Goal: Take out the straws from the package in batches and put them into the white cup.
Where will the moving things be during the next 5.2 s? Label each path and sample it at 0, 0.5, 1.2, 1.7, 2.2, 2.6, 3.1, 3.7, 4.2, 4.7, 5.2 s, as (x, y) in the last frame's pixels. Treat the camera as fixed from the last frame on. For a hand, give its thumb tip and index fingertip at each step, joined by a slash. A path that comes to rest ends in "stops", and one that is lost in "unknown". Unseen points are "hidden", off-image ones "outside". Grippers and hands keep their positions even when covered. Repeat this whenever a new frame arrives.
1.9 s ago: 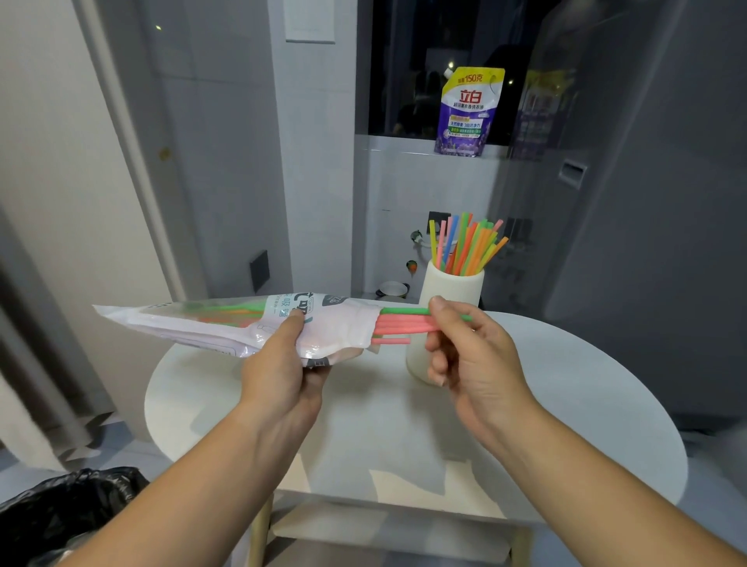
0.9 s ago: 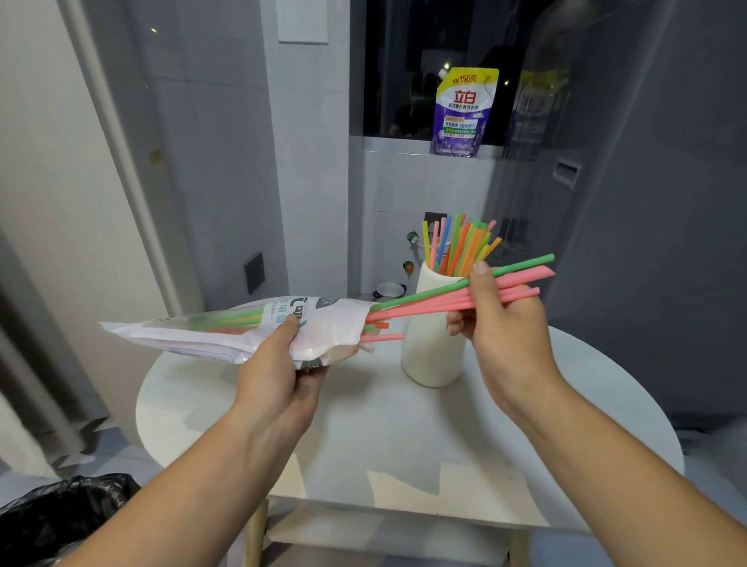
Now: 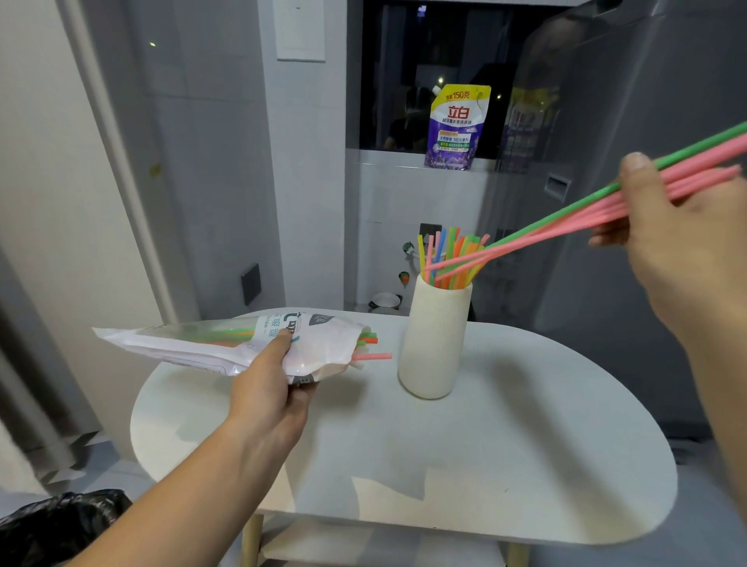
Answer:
plastic straw package: (239, 344) (239, 343) (246, 343) (249, 342) (252, 344) (254, 343) (251, 337) (236, 287) (257, 319) (258, 340) (249, 338)
bunch of pink and green straws: (584, 214) (544, 206) (490, 224) (466, 237) (454, 244) (444, 256) hidden hidden hidden hidden hidden
bunch of green, orange, red and pink straws: hidden hidden hidden hidden hidden hidden hidden (236, 258) (254, 297) (409, 349) (409, 336)
left hand: (299, 327)/(293, 322) (298, 330)/(292, 325) (303, 329)/(298, 326) (304, 330)/(300, 325) (307, 330)/(302, 327) (309, 330)/(302, 324) (306, 324)/(301, 318) (326, 305)/(310, 288) (325, 317)/(324, 309) (324, 328)/(321, 326) (316, 322)/(309, 318)
right hand: (643, 143)/(617, 187) (559, 147)/(559, 184) (478, 185)/(493, 208) (444, 202)/(470, 224) (438, 203)/(459, 179) (441, 203)/(440, 236) (421, 311)/(406, 350) (414, 343)/(395, 374) (425, 333)/(419, 366) (428, 315)/(427, 347) (445, 313)/(446, 335)

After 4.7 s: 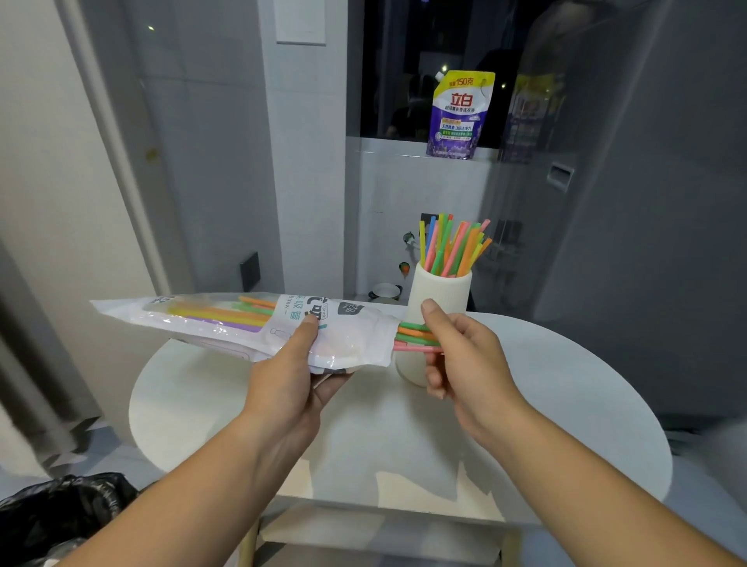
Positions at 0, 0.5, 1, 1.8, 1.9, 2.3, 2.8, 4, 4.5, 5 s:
plastic straw package: (254, 326) (245, 324) (254, 324) (261, 326) (263, 327) (255, 328) (244, 328) (245, 331) (235, 333) (236, 335)
bunch of green, orange, red and pink straws: (406, 337) (407, 324) (414, 329) (417, 321) (418, 320) (427, 310) (444, 296) (449, 299) (478, 286) (483, 285)
left hand: (321, 315)/(318, 313) (313, 309)/(306, 305) (323, 310)/(316, 305) (328, 311)/(326, 304) (328, 312)/(326, 305) (320, 312)/(321, 307) (304, 306)/(313, 305) (307, 309)/(311, 309) stops
right hand: (425, 302)/(425, 335) (443, 301)/(444, 323) (418, 307)/(411, 313) (422, 300)/(415, 304) (427, 300)/(412, 303) (457, 283)/(437, 294) (463, 269)/(439, 280) (468, 279)/(445, 285) (504, 262)/(480, 269) (513, 261)/(488, 267)

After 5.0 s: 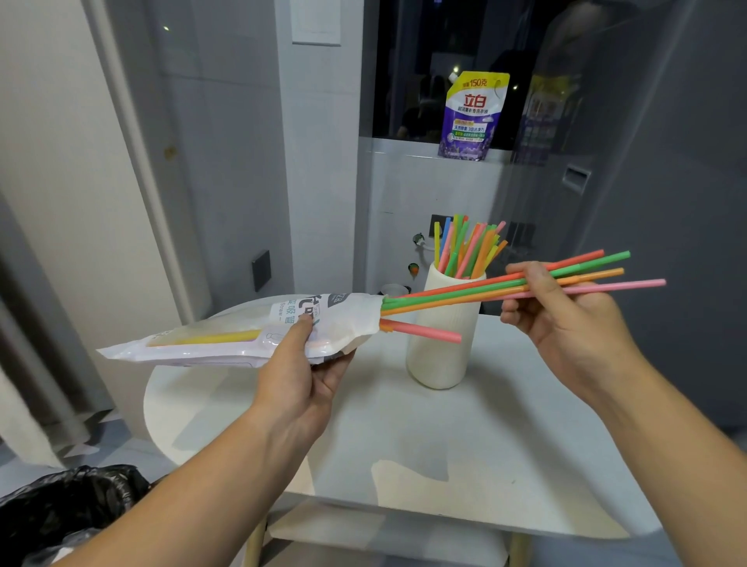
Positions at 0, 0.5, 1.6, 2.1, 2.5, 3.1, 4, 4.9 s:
plastic straw package: (251, 332) (249, 332) (254, 332) (251, 330) (254, 329) (254, 327) (256, 328) (277, 291)
bunch of green, orange, red and pink straws: (500, 288) (516, 280) (621, 205) (590, 171) (559, 157) (498, 192) (458, 258) hidden
left hand: (321, 314)/(320, 312) (316, 311)/(319, 309) (320, 312)/(324, 310) (317, 310)/(320, 308) (320, 311)/(323, 308) (320, 308)/(322, 305) (321, 309)/(324, 305) (367, 318)/(367, 297)
right hand: (531, 264)/(504, 269) (553, 252)/(525, 259) (688, 135)/(662, 165) (613, 104)/(603, 133) (561, 101)/(565, 129) (484, 161)/(498, 169) (439, 219)/(444, 193) (473, 327)/(415, 341)

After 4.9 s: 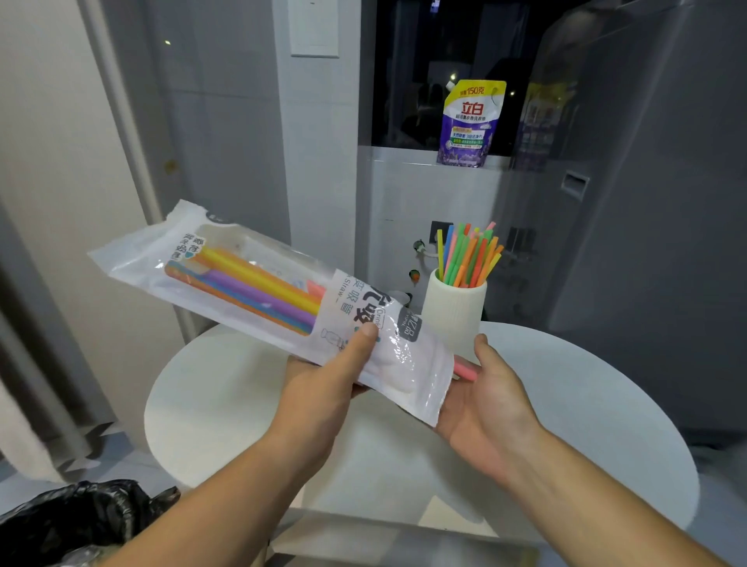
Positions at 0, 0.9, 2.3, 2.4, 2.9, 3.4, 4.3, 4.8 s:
plastic straw package: (278, 304) (287, 299) (280, 324) (286, 328) (303, 338) (291, 336) (271, 337) (275, 335)
bunch of pink, yellow and orange straws: (268, 284) (303, 285) (450, 332) (456, 331) (469, 320) (492, 301) (626, 202) (594, 181)
purple and orange straw pair: hidden hidden (248, 319) (257, 323) (268, 335) (259, 342) (240, 344) (247, 339)
left hand: (368, 330)/(368, 308) (374, 344)/(370, 322) (357, 330)/(354, 311) (362, 333)/(361, 313) (377, 338)/(374, 318) (362, 330)/(361, 314) (338, 325)/(341, 313) (346, 327)/(347, 314)
right hand: (475, 337)/(417, 351) (437, 346)/(405, 364) (472, 324)/(471, 326) (479, 313)/(477, 316) (473, 296)/(471, 302) (531, 270)/(505, 285) (727, 112)/(679, 154) (619, 109)/(600, 148)

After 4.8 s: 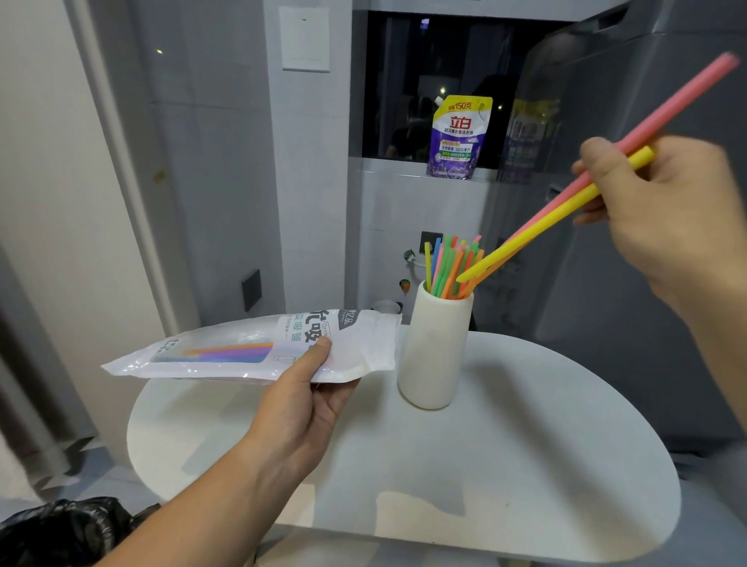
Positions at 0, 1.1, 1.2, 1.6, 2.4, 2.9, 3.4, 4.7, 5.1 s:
plastic straw package: (263, 347) (266, 348) (266, 348) (267, 348) (268, 349) (268, 348) (268, 348) (269, 336) (278, 306)
bunch of pink, yellow and orange straws: (572, 199) (512, 210) (514, 211) (521, 206) (489, 216) (468, 239) (464, 250) (450, 274) hidden
purple and orange straw pair: (233, 352) (236, 351) (236, 350) (237, 351) (236, 350) (238, 349) (238, 350) (237, 324) (284, 309)
left hand: (333, 339)/(335, 326) (336, 341)/(336, 326) (336, 341)/(336, 327) (337, 342)/(337, 328) (337, 342)/(337, 327) (338, 341)/(339, 327) (338, 342)/(337, 328) (345, 342)/(343, 316) (377, 367)/(376, 336)
right hand: (593, 131)/(576, 167) (512, 146)/(518, 181) (515, 147)/(520, 177) (525, 140)/(530, 173) (479, 159)/(493, 178) (446, 207)/(471, 216) (446, 210)/(484, 179) (488, 235)/(480, 235) (447, 362)/(397, 362)

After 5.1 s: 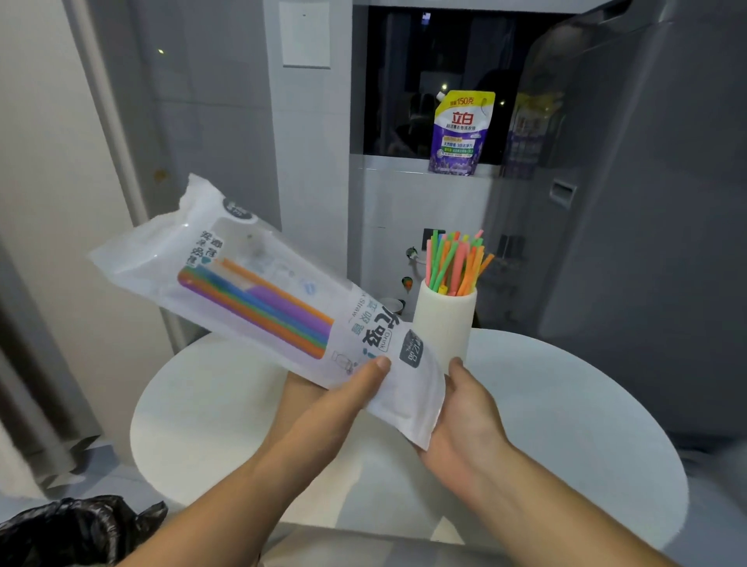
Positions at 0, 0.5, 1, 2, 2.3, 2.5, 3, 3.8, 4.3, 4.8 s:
plastic straw package: (280, 304) (257, 299) (268, 348) (268, 349) (271, 350) (272, 350) (276, 350) (282, 350) (283, 350) (276, 329)
purple and orange straw pair: (286, 306) (288, 314) (432, 333) (578, 217) (582, 199) (553, 200) (530, 200) (478, 246) (453, 275) hidden
left hand: (380, 364)/(379, 334) (355, 345)/(346, 319) (342, 344)/(344, 330) (339, 345)/(340, 333) (343, 346)/(342, 332) (344, 347)/(343, 332) (346, 347)/(347, 330) (350, 346)/(350, 329) (350, 347)/(349, 330) (359, 351)/(354, 324)
right hand: (451, 359)/(400, 359) (414, 361)/(403, 366) (447, 320)/(441, 318) (641, 156)/(631, 181) (629, 141)/(621, 163) (583, 144)/(582, 160) (549, 144)/(547, 158) (464, 220)/(481, 218) (448, 254)/(452, 223) (453, 315)/(427, 324)

